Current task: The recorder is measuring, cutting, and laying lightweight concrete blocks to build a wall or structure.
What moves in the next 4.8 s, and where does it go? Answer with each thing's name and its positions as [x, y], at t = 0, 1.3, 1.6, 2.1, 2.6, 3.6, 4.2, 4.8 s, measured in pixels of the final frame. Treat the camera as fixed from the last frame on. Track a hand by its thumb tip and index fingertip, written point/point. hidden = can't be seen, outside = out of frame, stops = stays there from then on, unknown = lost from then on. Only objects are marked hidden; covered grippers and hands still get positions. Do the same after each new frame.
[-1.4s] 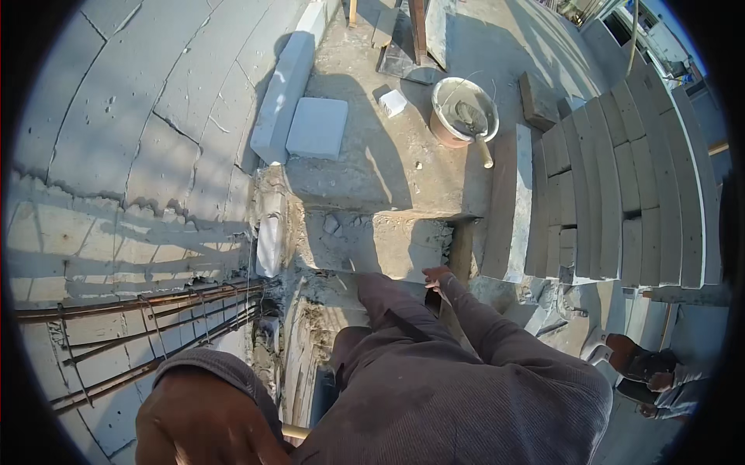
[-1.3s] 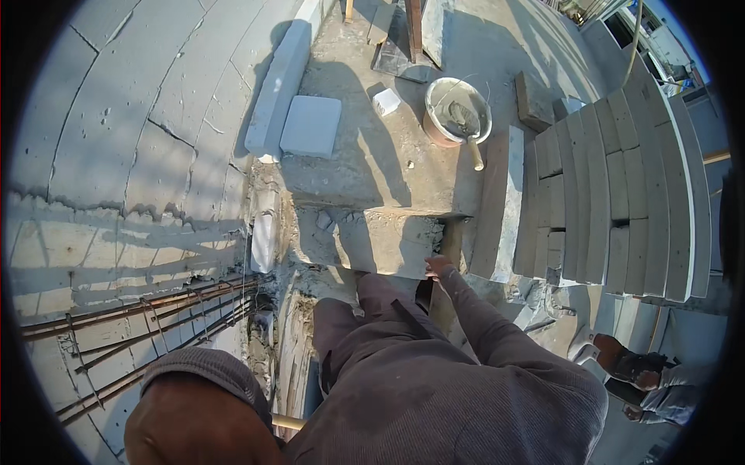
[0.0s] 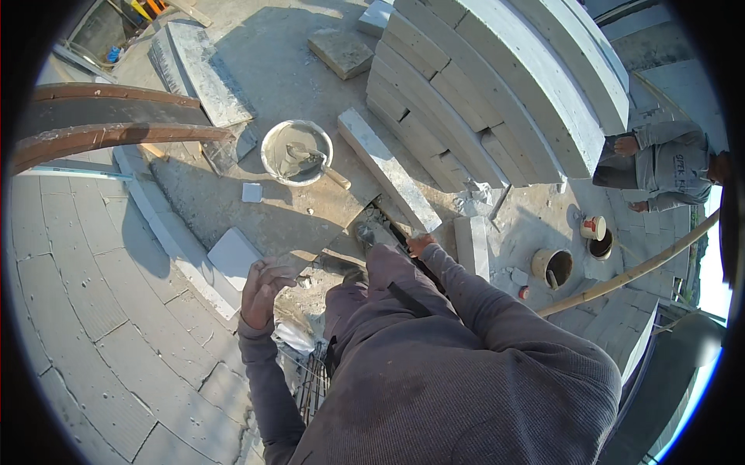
red tape measure: [524, 292] [524, 292] [524, 292] [524, 292] [481, 312] [353, 353] [382, 373] [353, 375]
left hand: [263, 288]/[270, 265] [288, 203]/[303, 176] [317, 239]/[319, 232] [302, 199]/[286, 165] [353, 284]/[338, 272] [365, 369]/[345, 371] [380, 371]/[376, 372] [349, 374]/[353, 376]
right hand: [404, 243]/[410, 249] [398, 344]/[400, 347] [413, 344]/[412, 350] [510, 312]/[512, 312] [525, 287]/[528, 287] [349, 374]/[343, 369] [250, 294]/[251, 295] [238, 288]/[239, 287]

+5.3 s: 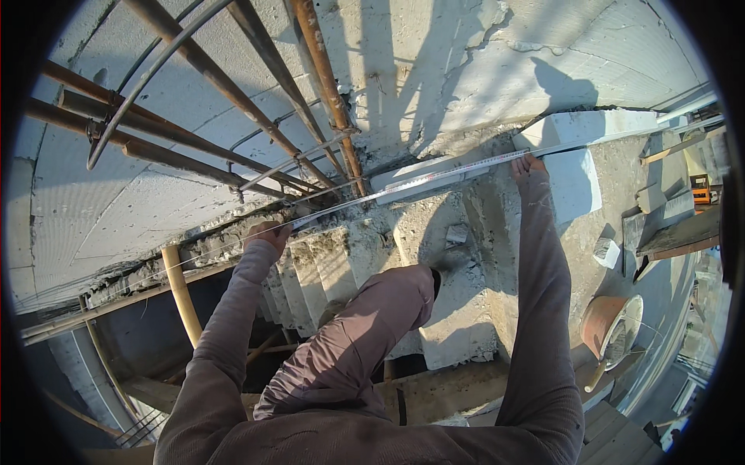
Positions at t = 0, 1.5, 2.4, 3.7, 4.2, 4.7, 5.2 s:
red tape measure: [279, 230] [276, 250] [510, 430] [496, 399] [468, 404] [483, 451] outside
long lightweight concrete block: [540, 412] [540, 412] [540, 412] [540, 412] [554, 408] [444, 452] [422, 449]
left hand: [290, 228]/[281, 229] [288, 248]/[279, 255] [524, 352]/[513, 332] [521, 347]/[497, 346] [500, 376]/[471, 371] [510, 396]/[488, 396] [494, 420]/[480, 410]
right hand: [529, 151]/[526, 152] [524, 167]/[521, 167] outside outside [511, 427]/[518, 442] outside outside

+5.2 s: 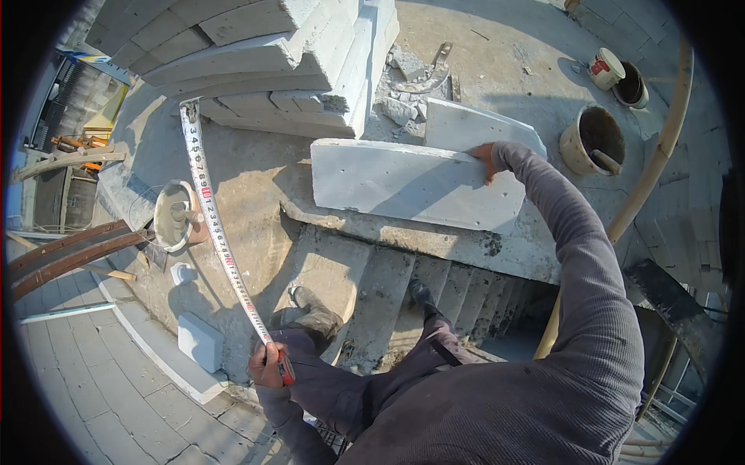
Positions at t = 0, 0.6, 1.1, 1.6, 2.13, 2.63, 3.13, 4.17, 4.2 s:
red tape measure: [284, 366] [280, 354] [325, 261] [331, 238] [337, 250] [333, 257] [328, 318] [295, 243] [295, 243]
long lightweight concrete block: [413, 184] [402, 180] [408, 187] [395, 212] [406, 214] [418, 211] [421, 217] stops
left hand: [270, 344]/[283, 348] [265, 329]/[278, 330] [305, 243]/[319, 244] [316, 221]/[324, 221] [327, 226]/[337, 232] [326, 229]/[334, 237] [336, 289]/[337, 299] [315, 235]/[308, 243] [317, 235]/[310, 243]
right hand: [492, 187]/[470, 161] [400, 145]/[416, 133] [382, 176]/[408, 157] [413, 228]/[402, 187] [428, 214]/[409, 183] [402, 201]/[400, 182] [430, 234]/[432, 215] [465, 205]/[467, 202] [467, 206]/[469, 203]

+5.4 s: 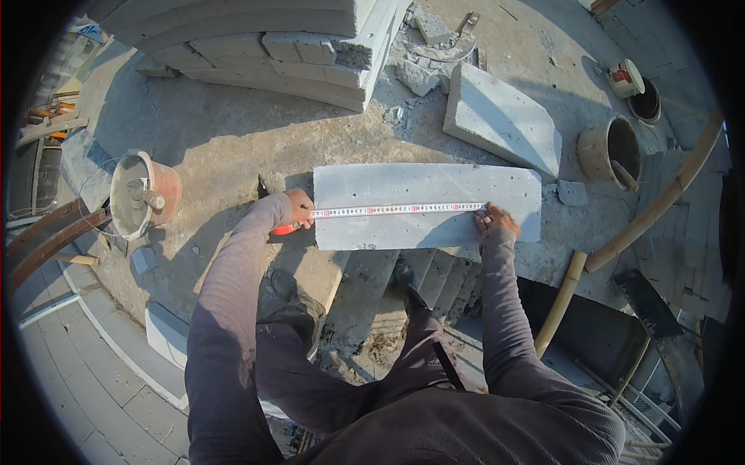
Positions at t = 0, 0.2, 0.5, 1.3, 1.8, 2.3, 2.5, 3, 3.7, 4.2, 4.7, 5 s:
red tape measure: [285, 227] [286, 225] [288, 199] [293, 238] [306, 316] [385, 335] [425, 323] [561, 235] [562, 223] [563, 216] stops
curved metal sickle: [455, 49] [455, 49] [455, 49] [455, 49] [455, 49] [455, 49] [455, 49] [455, 49] [455, 49] [464, 49] [571, 80] [529, 223]
left hand: [310, 217]/[310, 222] [308, 216]/[307, 221] [306, 189]/[304, 196] [306, 228]/[305, 233] [318, 307]/[316, 309] [383, 336]/[370, 323] [437, 321]/[423, 303] [521, 227]/[495, 190] [439, 167]/[419, 150] [441, 169]/[420, 153] [427, 172]/[409, 158] [439, 151]/[406, 134]
right hand: [494, 206]/[495, 205] [490, 204]/[491, 205] [489, 167]/[488, 169] [487, 212]/[488, 218] [485, 287]/[487, 289] [508, 269]/[511, 272] [464, 298]/[454, 291] [553, 227]/[557, 231] [484, 38]/[477, 23] [500, 44]/[493, 35] [583, 130]/[591, 122] [519, 269]/[522, 273]

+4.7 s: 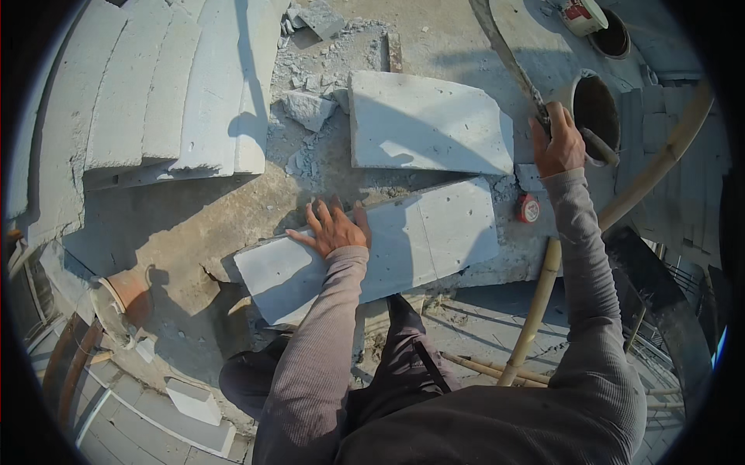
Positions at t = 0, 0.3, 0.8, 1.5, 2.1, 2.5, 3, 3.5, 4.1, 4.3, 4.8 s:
long lightweight concrete block: [372, 250] [372, 250] [372, 250] [361, 224] stops
short concrete block with broken corners: [428, 123] [428, 123] [447, 76] [438, 69] stops
curved metal sickle: [506, 58] [485, 235] [456, 279] [430, 171] [430, 208] [450, 240] [445, 226] [428, 225] [427, 176] [443, 166] [433, 222]
left hand: [352, 213]/[329, 202] [355, 191]/[314, 181] [382, 36]/[340, 41] [270, 270]/[248, 265] [265, 265]/[243, 260] stops
right hand: [536, 121]/[546, 107] [475, 296]/[482, 296] [460, 343]/[467, 336] [436, 240]/[447, 236] [435, 277]/[446, 274] [444, 307]/[455, 304] [439, 304]/[450, 302] [436, 280]/[447, 276] [433, 242]/[445, 237] [437, 245]/[450, 241] [439, 284]/[450, 283]

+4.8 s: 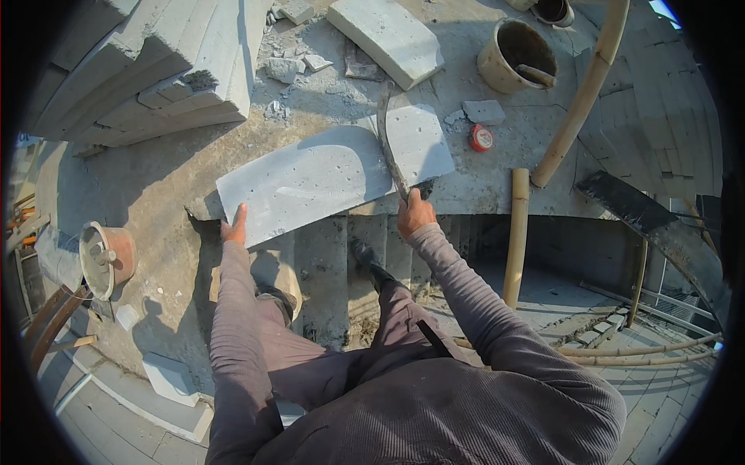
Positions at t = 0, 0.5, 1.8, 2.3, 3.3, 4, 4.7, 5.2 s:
long lightweight concrete block: [335, 174] [335, 173] [336, 176] [336, 176] [334, 151] [329, 146] stops
curved metal sickle: [387, 139] [413, 144] [374, 113] [436, 54] [485, 98] [397, 57] [390, 78] [398, 82]
left hand: [246, 206]/[226, 211] [244, 203]/[229, 207] [246, 206]/[225, 213] [230, 188]/[217, 206] [208, 182]/[198, 202] [210, 172]/[215, 182] stops
right hand: [402, 203]/[413, 201] [416, 221]/[427, 219] [392, 164]/[403, 163] [434, 103]/[443, 109] [454, 162]/[457, 171] [417, 148]/[432, 144] [411, 145]/[426, 139] [411, 157]/[425, 155]

